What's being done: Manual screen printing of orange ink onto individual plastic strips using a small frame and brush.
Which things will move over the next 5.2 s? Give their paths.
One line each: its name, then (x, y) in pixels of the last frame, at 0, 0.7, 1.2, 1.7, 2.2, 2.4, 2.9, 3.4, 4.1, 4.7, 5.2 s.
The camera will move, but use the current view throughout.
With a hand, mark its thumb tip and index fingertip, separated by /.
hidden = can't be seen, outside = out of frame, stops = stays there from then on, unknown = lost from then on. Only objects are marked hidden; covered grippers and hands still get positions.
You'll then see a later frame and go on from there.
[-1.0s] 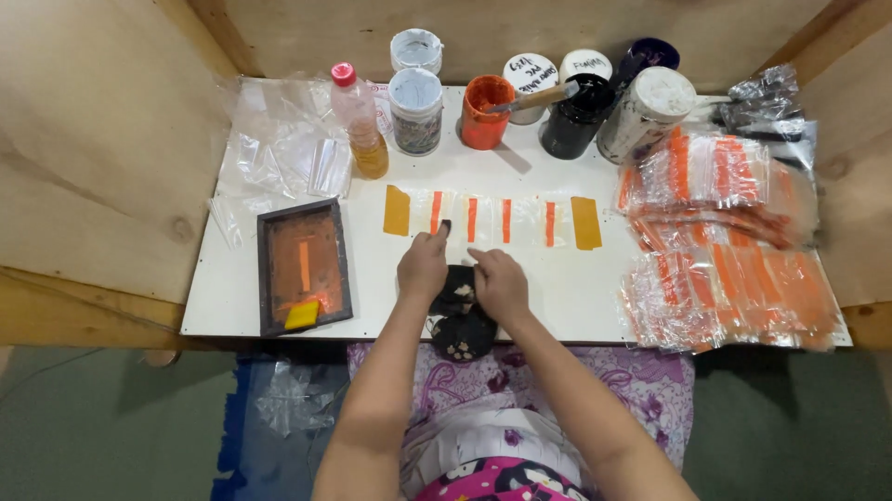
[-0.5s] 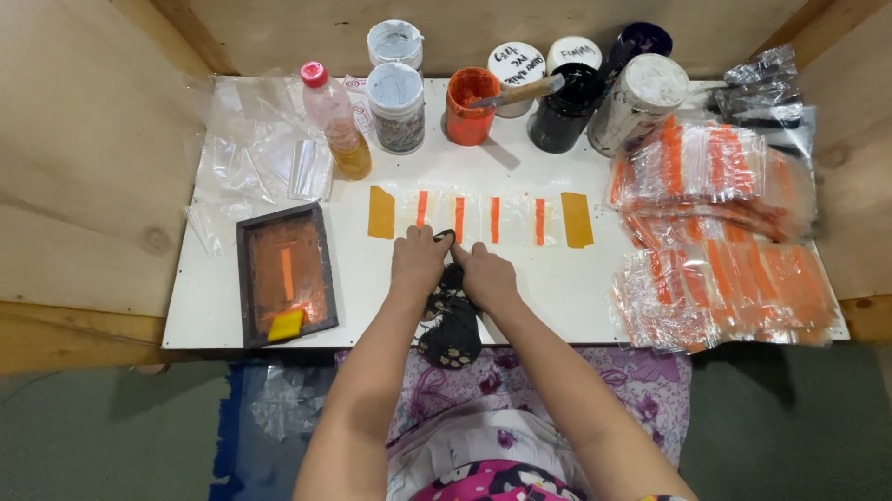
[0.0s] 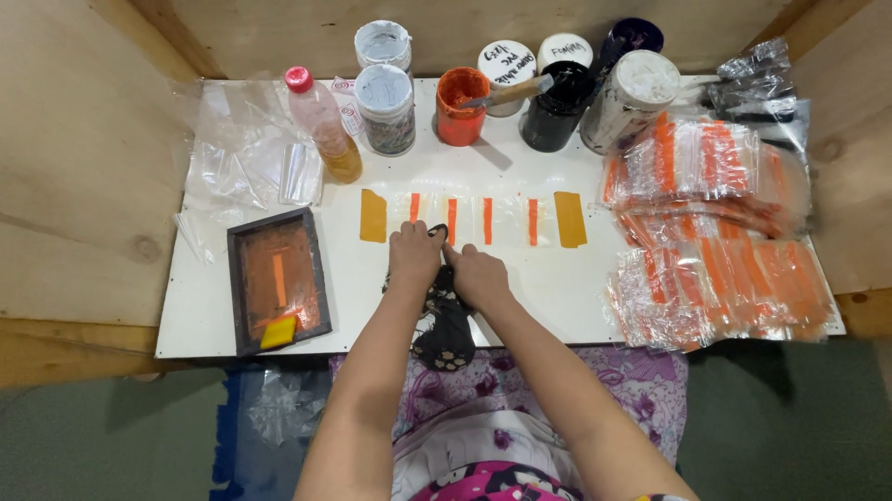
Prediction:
black floral cloth rag: (443, 316) (442, 315) (442, 313) (443, 311) (442, 304) (445, 307) (493, 288) (470, 313) (471, 314) (458, 313) (457, 310)
left hand: (434, 244)/(442, 236) (428, 252)/(437, 243) (434, 236)/(442, 228) (438, 226)/(443, 216) (426, 194)/(431, 176) (455, 216)/(455, 212) (442, 260)/(425, 241) (454, 276)/(434, 247) (447, 281)/(432, 247) (445, 278)/(429, 246) (435, 276)/(428, 251)
right hand: (462, 266)/(447, 248) (461, 266)/(448, 240) (461, 269)/(444, 249) (460, 270)/(445, 247) (458, 270)/(447, 246) (464, 256)/(464, 240) (569, 244)/(557, 227) (463, 256)/(443, 244) (454, 229)/(442, 223) (433, 247)/(413, 235) (425, 238)/(410, 217)

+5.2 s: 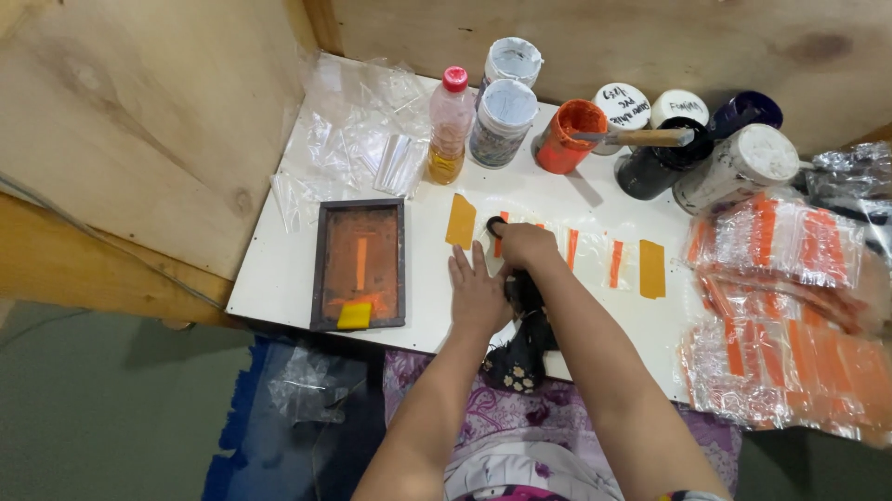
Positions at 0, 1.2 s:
black floral cloth rag: (523, 331) (612, 358)
left hand: (513, 293)/(506, 266) (620, 341)/(599, 290)
right hand: (508, 253)/(493, 229) (640, 295)/(645, 272)

